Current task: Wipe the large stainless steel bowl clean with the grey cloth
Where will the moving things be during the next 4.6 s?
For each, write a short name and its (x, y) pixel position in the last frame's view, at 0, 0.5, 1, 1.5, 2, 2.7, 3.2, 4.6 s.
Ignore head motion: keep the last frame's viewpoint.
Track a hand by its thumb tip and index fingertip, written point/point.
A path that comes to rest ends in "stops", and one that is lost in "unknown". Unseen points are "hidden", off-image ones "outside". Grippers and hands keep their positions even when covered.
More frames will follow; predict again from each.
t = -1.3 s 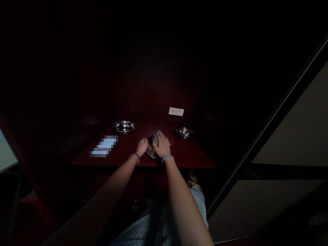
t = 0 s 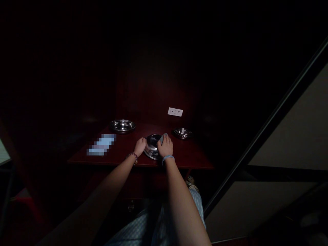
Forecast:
grey cloth: (162, 139) (151, 138) (158, 138) (162, 139) (150, 139) (152, 138) (165, 140) (153, 152)
right hand: (159, 141)/(164, 135) (147, 144)/(149, 134) (154, 139)/(159, 133) (159, 140)/(163, 135) (146, 145)/(147, 135) (150, 139)/(150, 133) (164, 139)/(166, 136) (158, 141)/(162, 140)

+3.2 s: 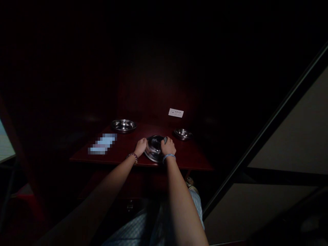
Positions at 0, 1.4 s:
grey cloth: (165, 140) (153, 153)

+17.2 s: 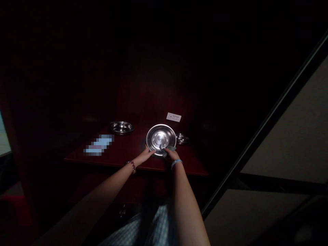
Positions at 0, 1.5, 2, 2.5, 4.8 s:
left hand: (156, 150)/(156, 142) (155, 147)/(150, 138) (155, 147)/(154, 140) (151, 150)/(152, 146) (152, 146)/(151, 139)

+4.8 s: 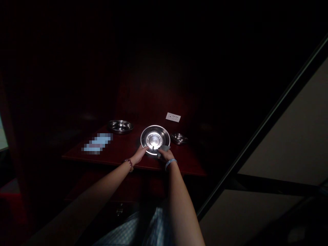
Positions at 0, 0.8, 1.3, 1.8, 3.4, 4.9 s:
right hand: (156, 149)/(158, 149) (157, 149)/(158, 148) (157, 148)/(158, 148) (157, 148)/(157, 148) (163, 149)/(163, 147) (164, 150)/(166, 146)

